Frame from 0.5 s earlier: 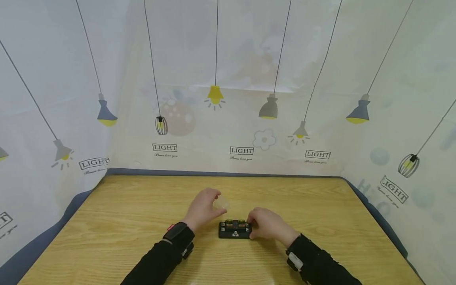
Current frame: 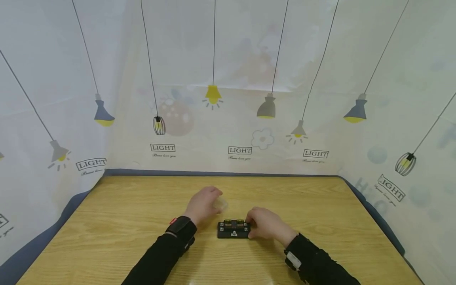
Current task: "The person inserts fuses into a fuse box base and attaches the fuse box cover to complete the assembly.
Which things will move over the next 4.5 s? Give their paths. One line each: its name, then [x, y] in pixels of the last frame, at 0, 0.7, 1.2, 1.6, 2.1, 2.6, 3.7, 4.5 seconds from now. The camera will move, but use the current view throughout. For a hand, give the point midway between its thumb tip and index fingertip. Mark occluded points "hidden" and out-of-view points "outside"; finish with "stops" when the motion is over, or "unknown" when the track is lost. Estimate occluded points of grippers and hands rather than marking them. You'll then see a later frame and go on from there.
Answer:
clear plastic fuse box cover: [220, 204] [221, 207] [221, 206] [228, 203] [234, 212] [236, 217] [237, 223] [237, 223]
left hand: [223, 199] [221, 198] [223, 201] [228, 200] [233, 209] [236, 213] [237, 218] [237, 219]

